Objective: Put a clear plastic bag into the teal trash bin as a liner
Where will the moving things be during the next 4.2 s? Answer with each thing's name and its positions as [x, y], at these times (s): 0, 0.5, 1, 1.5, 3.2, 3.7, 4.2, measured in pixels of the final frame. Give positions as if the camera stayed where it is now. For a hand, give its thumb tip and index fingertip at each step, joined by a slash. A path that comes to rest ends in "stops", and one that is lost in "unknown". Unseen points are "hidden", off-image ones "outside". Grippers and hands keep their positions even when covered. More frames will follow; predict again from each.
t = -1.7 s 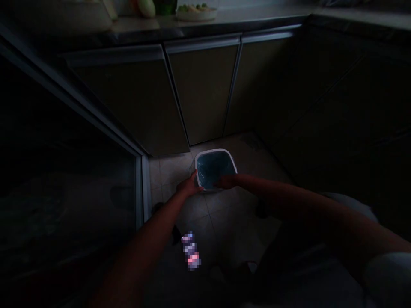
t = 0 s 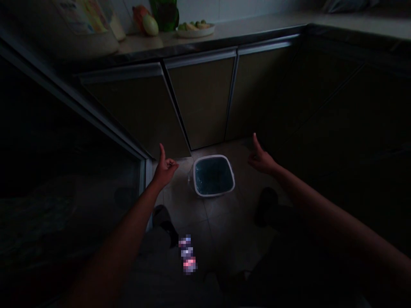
white hinged bin rim: [214, 175] [214, 175] [214, 175] hidden [207, 141] stops
left hand: [179, 165]/[160, 145] [178, 165]/[170, 147] [194, 200]/[199, 194] [197, 215]/[203, 204] unknown
right hand: [249, 161]/[254, 135] [244, 162]/[246, 141] [231, 195]/[226, 189] unknown

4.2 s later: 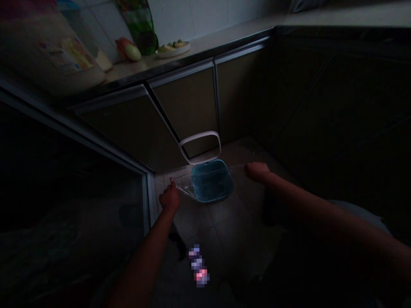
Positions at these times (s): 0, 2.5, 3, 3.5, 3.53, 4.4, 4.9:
clear plastic bag: [209, 182] [222, 218] [222, 212] [215, 217] [215, 217] [220, 217] [220, 216]
white hinged bin rim: [200, 147] [200, 147] [200, 147] [202, 149] [202, 149] [211, 182] [211, 182]
left hand: [178, 188]/[172, 178] [183, 211]/[179, 210] [184, 197]/[185, 197] [181, 209]/[183, 211] [181, 209]/[183, 211] [207, 206]/[205, 210] [206, 217]/[203, 222]
right hand: [247, 173]/[248, 173] [250, 187]/[250, 188] [251, 182]/[252, 182] [222, 142]/[224, 134] [222, 142]/[222, 135] [233, 204]/[237, 206] [236, 208]/[239, 210]

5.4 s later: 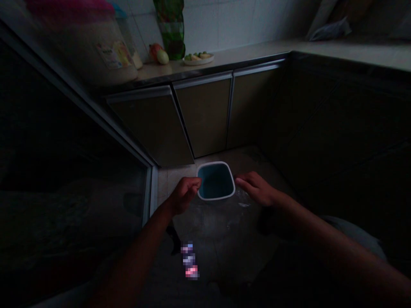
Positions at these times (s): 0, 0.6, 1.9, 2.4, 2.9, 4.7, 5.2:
clear plastic bag: [217, 216] [216, 212] [216, 218] [217, 208] [218, 211] [219, 244] [225, 255]
white hinged bin rim: [215, 181] [215, 181] [215, 180] [213, 161] [211, 148] stops
left hand: [195, 191]/[190, 195] [167, 143]/[181, 160] [187, 200]/[189, 197] [192, 198]/[190, 204] [193, 201]/[192, 203] [188, 195]/[190, 190] unknown
right hand: [233, 181]/[243, 192] [247, 140]/[245, 157] [228, 202]/[228, 202] [224, 159]/[223, 163] [222, 147]/[220, 146] [249, 185]/[258, 195] unknown

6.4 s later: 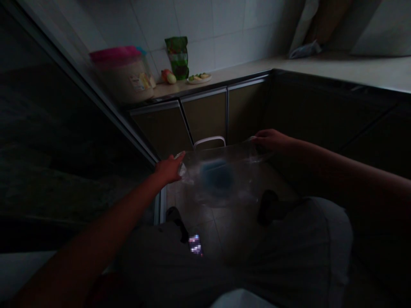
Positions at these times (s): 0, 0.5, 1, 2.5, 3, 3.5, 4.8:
clear plastic bag: [220, 174] [218, 163] [218, 172] [215, 172] [216, 173] [215, 175] [217, 177]
left hand: [182, 178]/[184, 152] [184, 176]/[182, 149] [193, 187]/[192, 162] [205, 178]/[200, 170] [205, 175]/[203, 171] [196, 170]/[197, 170] [200, 183]/[201, 179]
right hand: [247, 139]/[253, 144] [251, 138]/[253, 141] [252, 153]/[252, 149] unknown

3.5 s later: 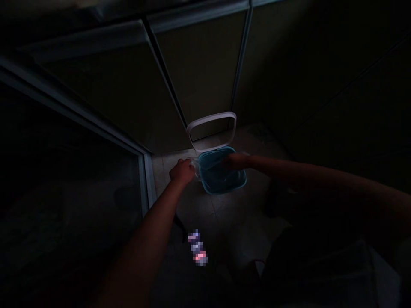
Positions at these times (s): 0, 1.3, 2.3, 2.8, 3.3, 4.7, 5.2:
left hand: [191, 165]/[191, 162] [197, 180]/[198, 173] [198, 199]/[198, 202] [195, 193]/[197, 194] [196, 174]/[194, 170] [196, 160]/[197, 160] [196, 160]/[197, 161]

